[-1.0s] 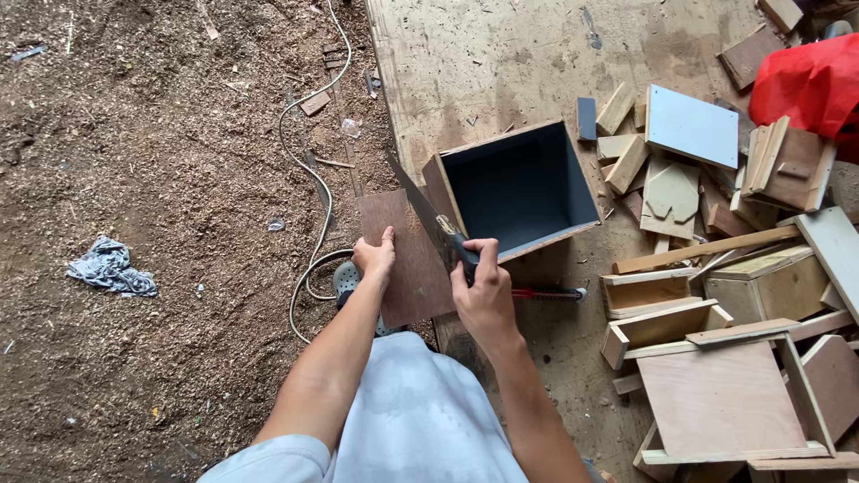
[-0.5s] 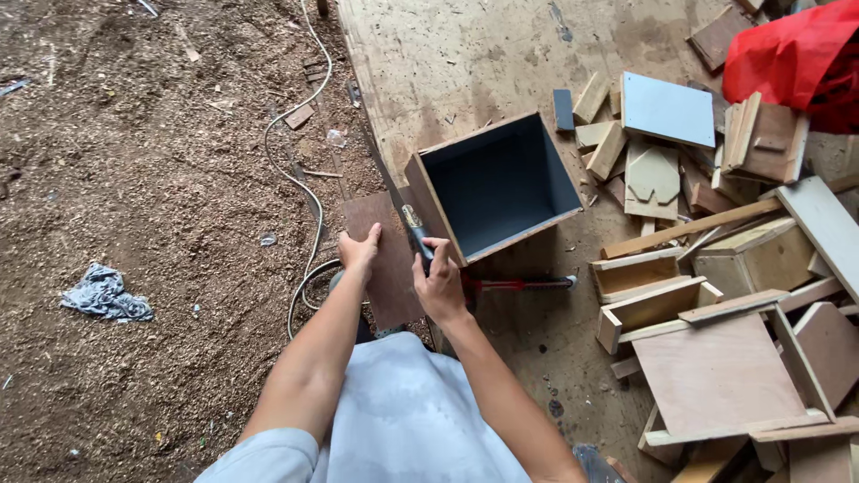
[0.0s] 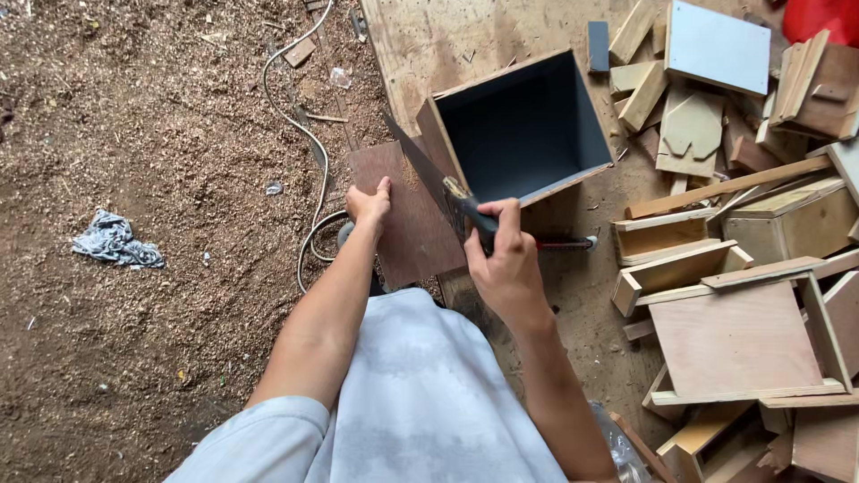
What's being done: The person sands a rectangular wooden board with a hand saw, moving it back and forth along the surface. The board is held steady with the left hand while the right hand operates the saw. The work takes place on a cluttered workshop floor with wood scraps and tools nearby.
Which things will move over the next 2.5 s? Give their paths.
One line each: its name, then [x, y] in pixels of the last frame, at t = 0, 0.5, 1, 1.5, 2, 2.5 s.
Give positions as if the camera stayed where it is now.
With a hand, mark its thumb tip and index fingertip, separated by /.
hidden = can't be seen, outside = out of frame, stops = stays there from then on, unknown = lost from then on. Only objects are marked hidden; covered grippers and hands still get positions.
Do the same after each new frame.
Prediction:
hand saw with dark handle: [443, 185] [433, 175] [411, 146] [454, 196] [413, 150] [427, 165]
right hand: [473, 233]/[485, 216] [459, 224]/[469, 208] [430, 197]/[441, 182] [492, 236]/[504, 215] [433, 202]/[443, 186] [456, 205]/[465, 184]

